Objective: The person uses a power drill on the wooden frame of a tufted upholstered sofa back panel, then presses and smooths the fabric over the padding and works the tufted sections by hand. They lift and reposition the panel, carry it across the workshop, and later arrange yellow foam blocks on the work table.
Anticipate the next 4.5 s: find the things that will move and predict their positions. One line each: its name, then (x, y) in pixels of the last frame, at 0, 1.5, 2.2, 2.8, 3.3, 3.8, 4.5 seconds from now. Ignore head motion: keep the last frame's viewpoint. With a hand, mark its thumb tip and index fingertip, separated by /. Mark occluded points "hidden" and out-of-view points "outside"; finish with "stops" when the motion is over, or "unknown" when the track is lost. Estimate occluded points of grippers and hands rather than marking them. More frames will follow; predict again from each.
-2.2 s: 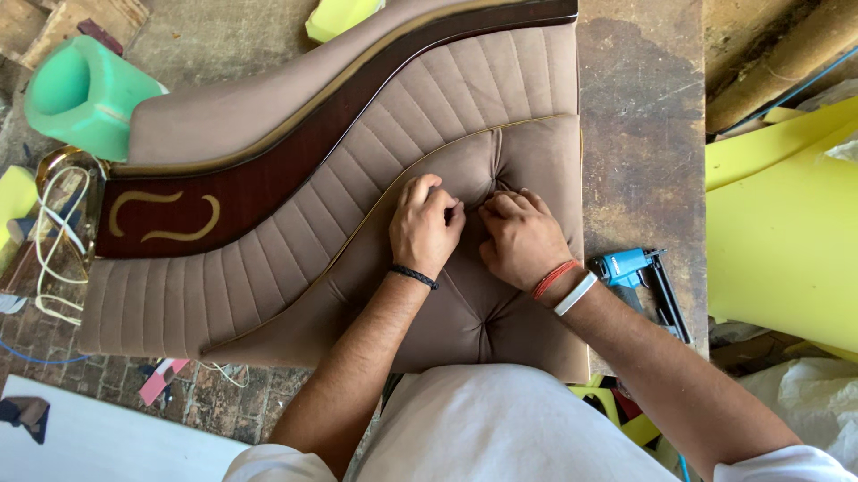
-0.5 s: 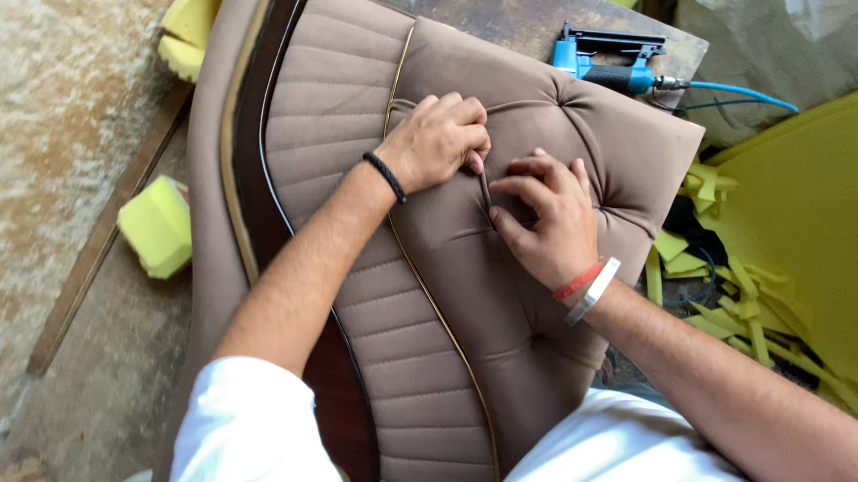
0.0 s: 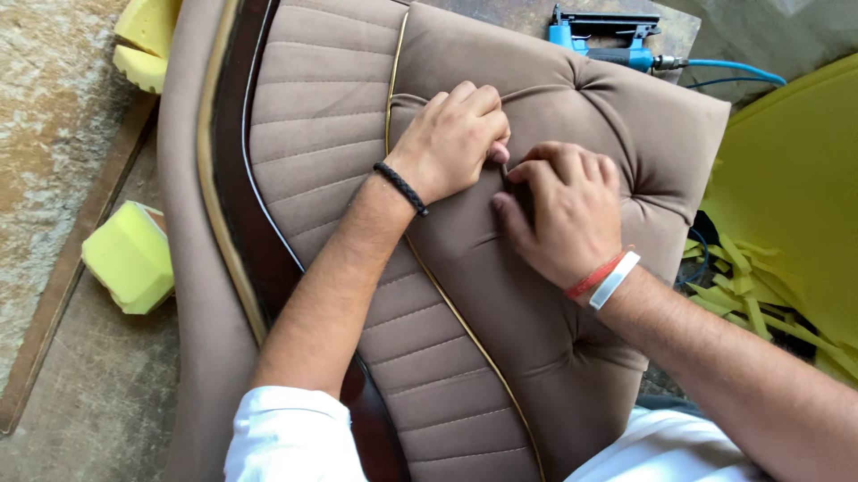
left hand: (507, 147)/(492, 143) (497, 171)/(492, 168) (482, 136)/(477, 125) (499, 194)/(478, 140) (441, 146)/(404, 110) (482, 211)/(439, 195) (434, 182)/(419, 191)
right hand: (502, 204)/(516, 177) (508, 211)/(511, 195) (516, 200)/(517, 187) (600, 194)/(595, 168) (570, 152)/(563, 66) (558, 153)/(532, 70) (474, 132)/(434, 106)

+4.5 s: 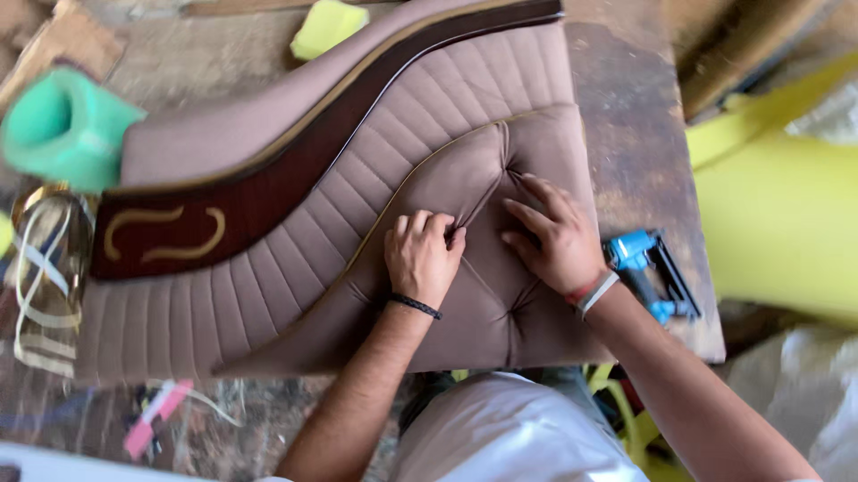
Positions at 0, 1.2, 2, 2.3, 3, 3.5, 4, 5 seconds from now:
left hand: (460, 230)/(449, 222) (447, 208)/(432, 204) (452, 201)/(444, 208) (471, 200)/(455, 188) (466, 183)/(455, 192) (473, 179)/(465, 186) (477, 178)/(469, 179) (443, 210)/(430, 212)
right hand: (506, 239)/(507, 202) (457, 199)/(447, 192) (477, 180)/(470, 170) (479, 176)/(472, 169) (475, 179)/(473, 170) (495, 167)/(485, 159) (486, 175)/(480, 163) (456, 201)/(443, 192)

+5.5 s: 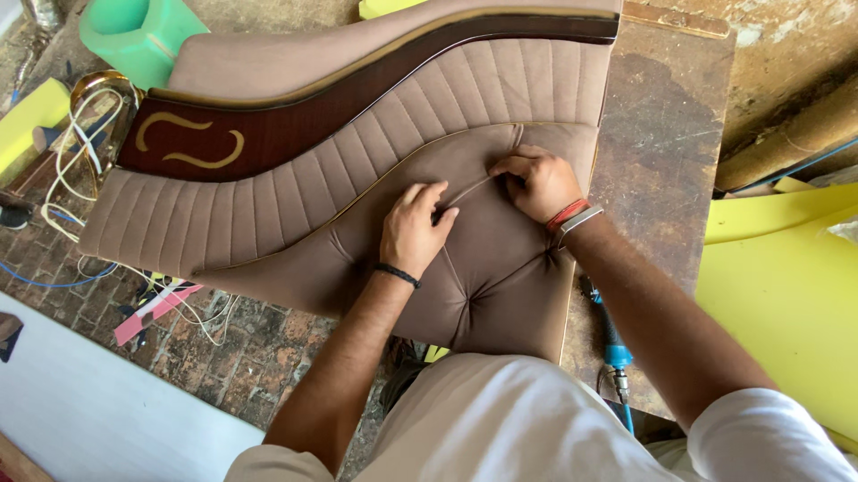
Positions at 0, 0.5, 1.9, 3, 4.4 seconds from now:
left hand: (454, 210)/(447, 192) (488, 177)/(478, 180) (504, 230)/(526, 195) (410, 236)/(374, 192) (418, 213)/(384, 175)
right hand: (510, 179)/(495, 170) (510, 175)/(504, 165) (515, 279)/(519, 239) (482, 260)/(501, 195) (427, 259)/(435, 205)

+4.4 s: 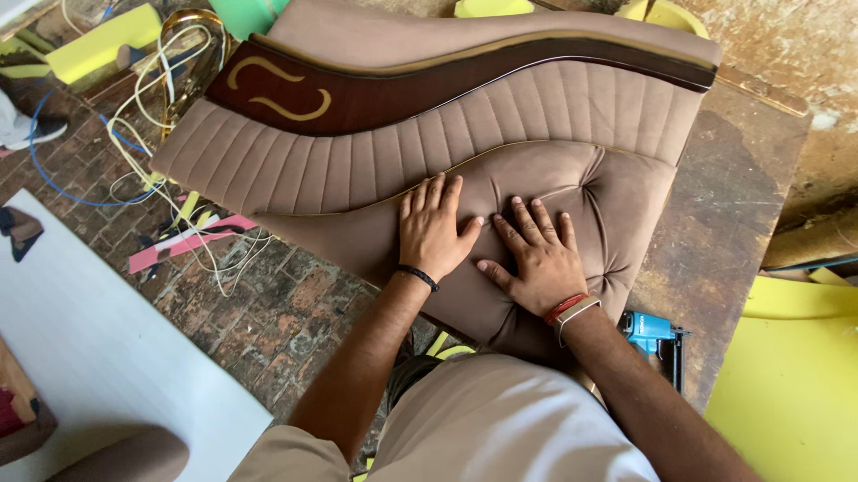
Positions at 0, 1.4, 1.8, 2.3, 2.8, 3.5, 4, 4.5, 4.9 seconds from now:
left hand: (477, 218)/(453, 175) (471, 220)/(453, 177) (497, 221)/(486, 176) (518, 221)/(507, 170) (517, 223)/(506, 173) (511, 214)/(505, 169) (510, 225)/(506, 175) (512, 226)/(508, 175) (525, 219)/(514, 166)
right hand: (480, 265)/(498, 214) (488, 254)/(517, 203) (491, 260)/(513, 215) (531, 239)/(588, 196) (558, 199)/(596, 159) (559, 204)/(589, 163) (550, 287)/(580, 239) (544, 281)/(584, 233) (548, 244)/(585, 202)

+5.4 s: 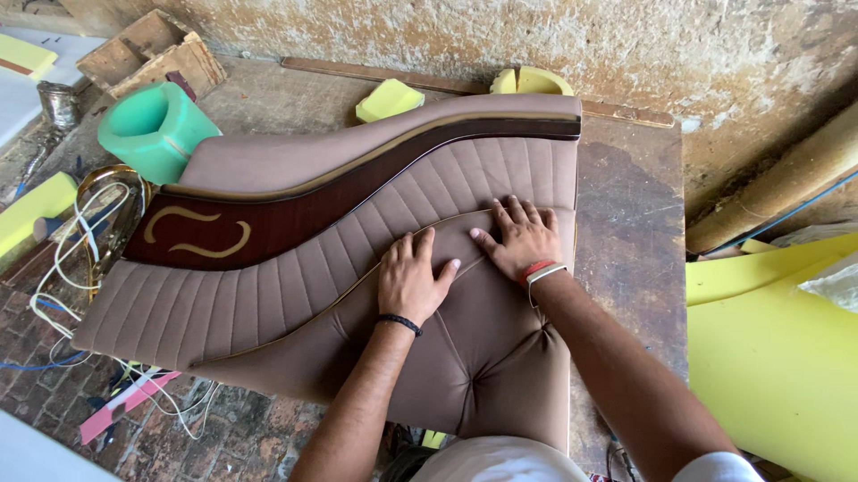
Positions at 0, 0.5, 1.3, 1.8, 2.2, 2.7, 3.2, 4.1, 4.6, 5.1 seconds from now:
tufted brown upholstered sofa panel: (365, 250) (365, 250) (369, 243) (371, 249) (383, 238) (370, 234) stops
left hand: (455, 262)/(427, 227) (447, 252)/(419, 225) (480, 226)/(462, 199) (485, 214)/(465, 204) (461, 267)/(451, 227) (298, 308)/(283, 269) (297, 305)/(285, 273) (297, 326)/(290, 301) (328, 356)/(285, 306) (329, 360)/(287, 307)
right hand: (472, 233)/(497, 199) (481, 200)/(508, 166) (502, 226)/(509, 200) (523, 207)/(522, 184) (510, 191)/(531, 161) (337, 277)/(363, 219) (332, 274)/(359, 218) (329, 302)/(338, 255) (345, 385)/(337, 303) (359, 380)/(355, 316)

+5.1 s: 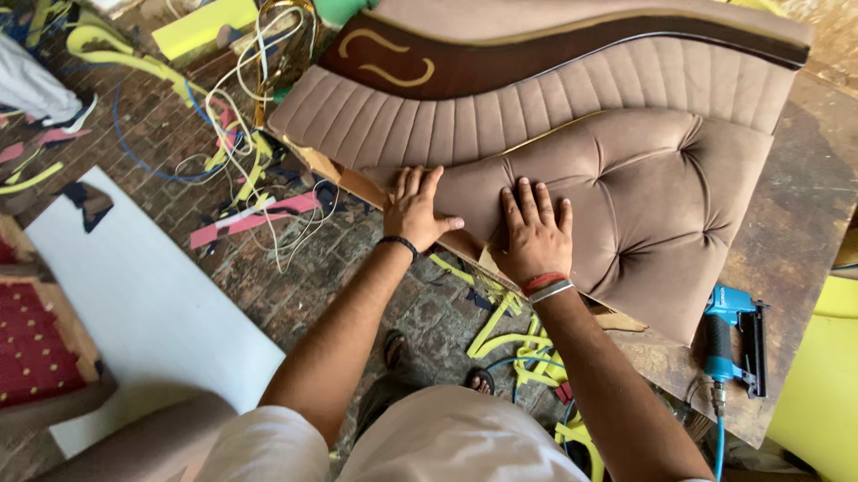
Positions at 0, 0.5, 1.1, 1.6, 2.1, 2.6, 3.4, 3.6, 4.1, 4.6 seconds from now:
tufted brown upholstered sofa panel: (543, 118) (542, 135) (528, 157) (551, 140) (547, 119) stops
left hand: (459, 224)/(439, 164) (442, 215)/(445, 181) (457, 248)/(457, 192) (488, 177)/(482, 131) (470, 131)/(458, 108) (460, 124)/(454, 112) stops
right hand: (489, 245)/(508, 186) (499, 228)/(543, 185) (510, 249)/(560, 223) (537, 169)/(577, 141) (525, 130)/(556, 85) (531, 131)/(556, 97) stops

